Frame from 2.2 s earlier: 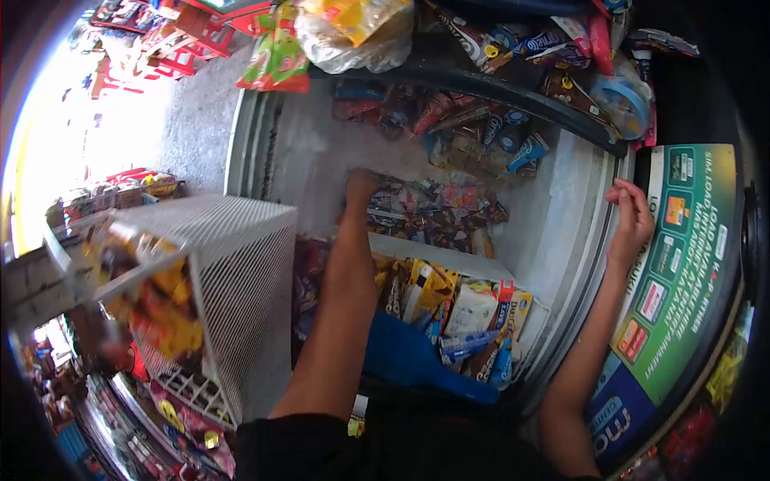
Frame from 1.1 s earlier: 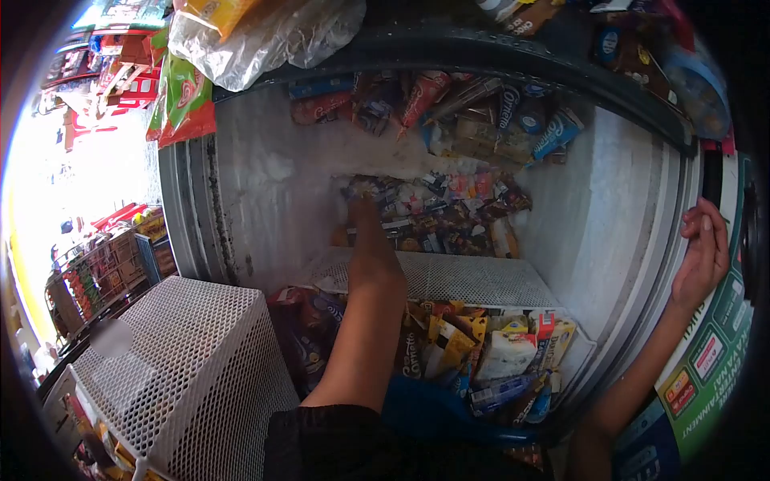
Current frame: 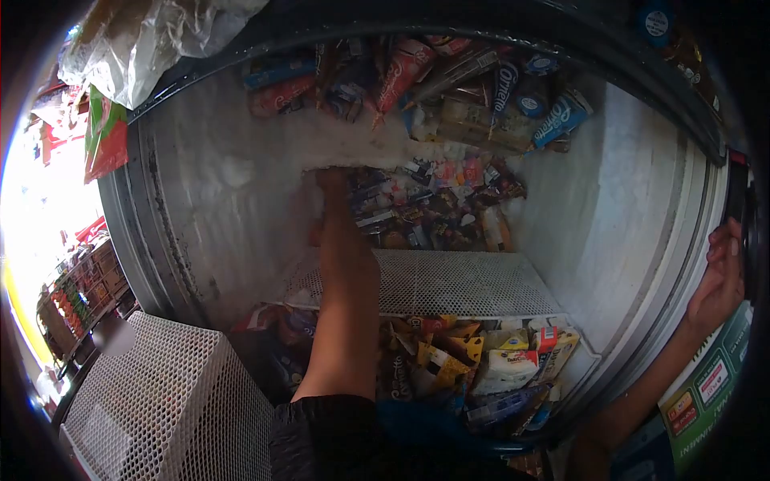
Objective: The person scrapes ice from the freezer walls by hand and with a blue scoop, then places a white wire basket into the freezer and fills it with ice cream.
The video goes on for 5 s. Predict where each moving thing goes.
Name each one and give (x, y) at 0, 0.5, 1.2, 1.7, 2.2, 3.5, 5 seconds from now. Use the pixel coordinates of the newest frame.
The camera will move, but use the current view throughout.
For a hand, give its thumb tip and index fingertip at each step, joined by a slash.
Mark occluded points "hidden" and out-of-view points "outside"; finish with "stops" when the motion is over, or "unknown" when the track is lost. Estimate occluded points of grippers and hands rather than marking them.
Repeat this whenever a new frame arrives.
left hand: (344, 163)/(334, 157) (338, 160)/(333, 165) (375, 211)/(366, 183) (369, 224)/(383, 201) (351, 200)/(352, 190) (393, 232)/(415, 220) (477, 228)/(485, 224)

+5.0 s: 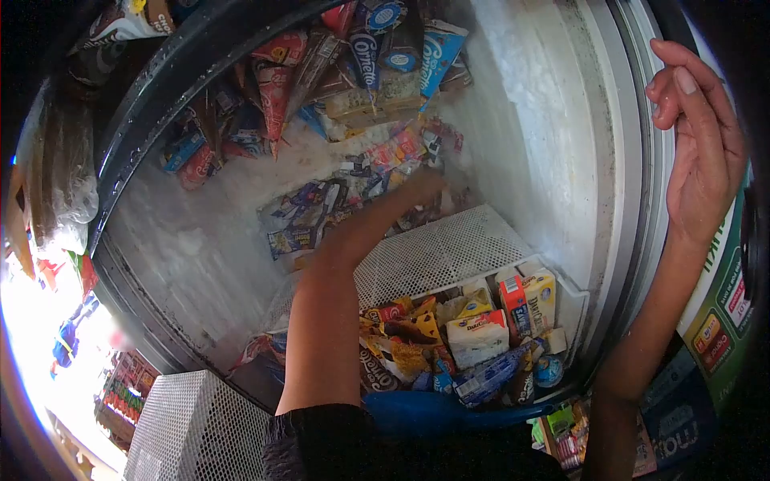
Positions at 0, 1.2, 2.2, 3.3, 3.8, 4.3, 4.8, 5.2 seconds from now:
white wire basket of ice cream bars: (199, 430) (199, 430) (199, 430) (254, 433) (258, 436) (265, 435) (265, 416) (261, 364)
bunch of small wrapped ice creams: (359, 190) (358, 207) hidden hidden hidden hidden hidden hidden
left hand: (432, 197)/(439, 189) (422, 176)/(425, 171) outside outside outside outside unknown
right hand: (682, 87)/(656, 51) (700, 90)/(678, 57) (333, 472)/(302, 442) unknown

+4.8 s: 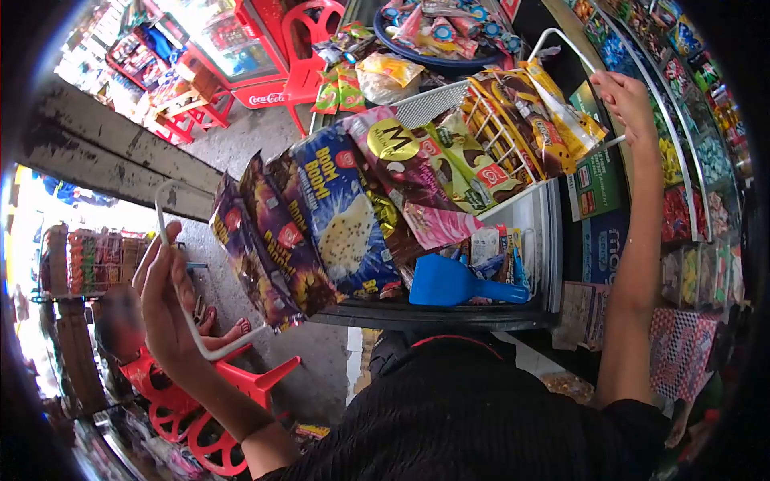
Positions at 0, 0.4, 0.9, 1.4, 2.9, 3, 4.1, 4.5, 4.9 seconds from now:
white wire basket of ice cream bars: (403, 186) (430, 145) (430, 139) (434, 143) (428, 152) (429, 153) (431, 166) stops
left hand: (160, 250)/(174, 228) (219, 111)/(236, 112) (268, 92)/(278, 97) (288, 103)/(297, 108) (303, 124)/(309, 130) (305, 125)/(310, 131) (307, 139)/(312, 146) (309, 142)/(308, 150) (309, 138)/(305, 146)
right hand: (597, 71)/(592, 80) (620, 102)/(614, 105) (606, 126)/(602, 127) (594, 139)/(589, 139) (584, 157)/(577, 159) (583, 156)/(576, 157) (561, 150)/(559, 155) stops

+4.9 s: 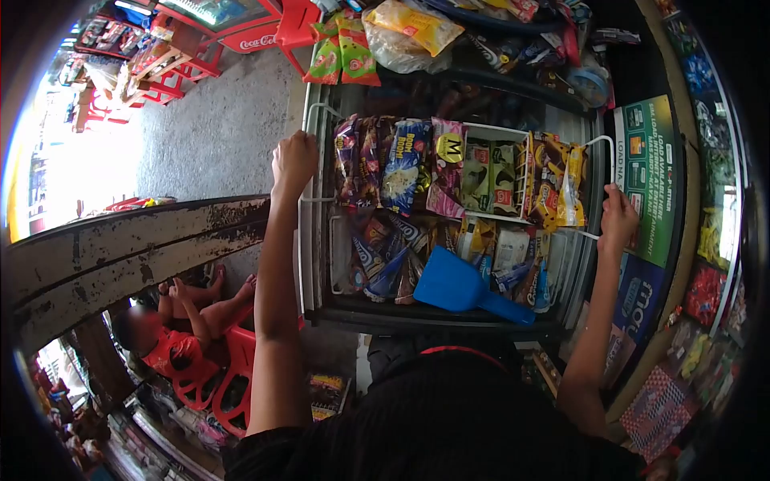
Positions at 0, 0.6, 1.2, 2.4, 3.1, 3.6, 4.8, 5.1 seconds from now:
long red and white ice cream packet: hidden hidden hidden hidden hidden hidden (350, 215) (356, 241)
left hand: (311, 133)/(306, 140) (397, 228)/(404, 221) (362, 261)/(367, 242) (423, 242)/(419, 240) (407, 240)/(407, 234) (480, 243)/(487, 224) (371, 213)/(357, 215) (357, 252)/(352, 249)

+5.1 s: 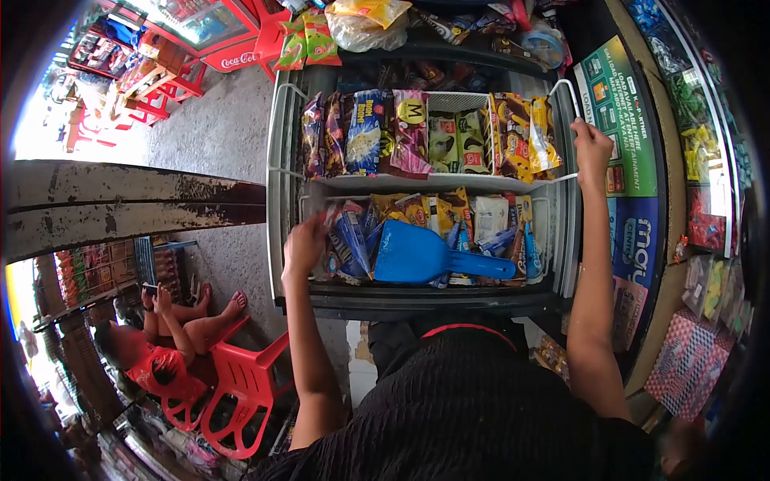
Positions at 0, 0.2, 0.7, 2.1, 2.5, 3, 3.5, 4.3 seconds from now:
long red and white ice cream packet: (327, 221) (326, 239) stops
left hand: (326, 227)/(321, 225) (331, 271)/(324, 269) (262, 152)/(258, 151) (359, 101)/(332, 84) (279, 121)/(275, 118) (277, 138)/(276, 143) (281, 132)/(280, 138) (295, 144)/(289, 149)
right hand: (578, 120)/(571, 126) (577, 119)/(571, 124) (577, 120)/(572, 124) (578, 121)/(575, 126) (578, 121)/(573, 124) (574, 135)/(570, 140) (567, 133)/(563, 139) (557, 150)/(557, 154)

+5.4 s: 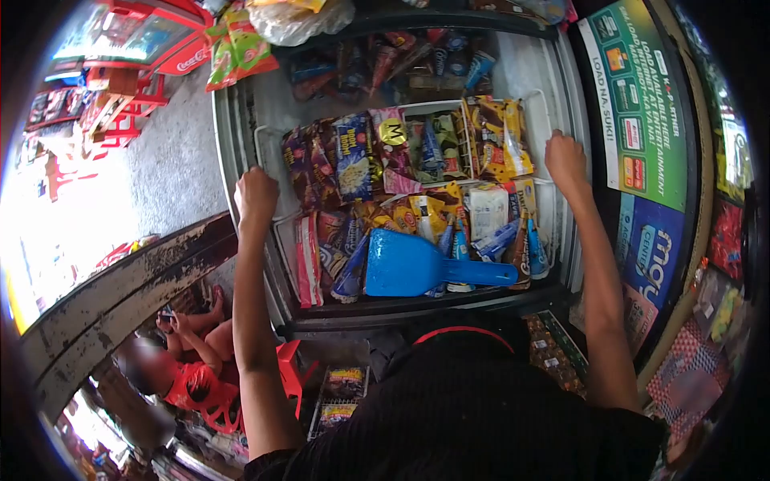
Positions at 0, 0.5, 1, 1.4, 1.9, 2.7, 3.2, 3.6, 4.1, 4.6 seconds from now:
left hand: (265, 180)/(262, 183) (267, 180)/(267, 178) (269, 184)/(269, 182) (270, 187)/(265, 179) (270, 187)/(263, 172) (279, 139)/(281, 129) (285, 132)/(284, 132) (283, 133)/(283, 132) (290, 216)/(288, 203) (302, 208)/(301, 207)
right hand: (556, 144)/(556, 144) (557, 144)/(556, 143) (556, 145)/(554, 144) (552, 145)/(552, 147) (537, 170)/(536, 168) (518, 110)/(516, 109) (511, 104)/(509, 101) (513, 107)/(508, 102) (510, 107)/(509, 104) (501, 107)/(499, 104)

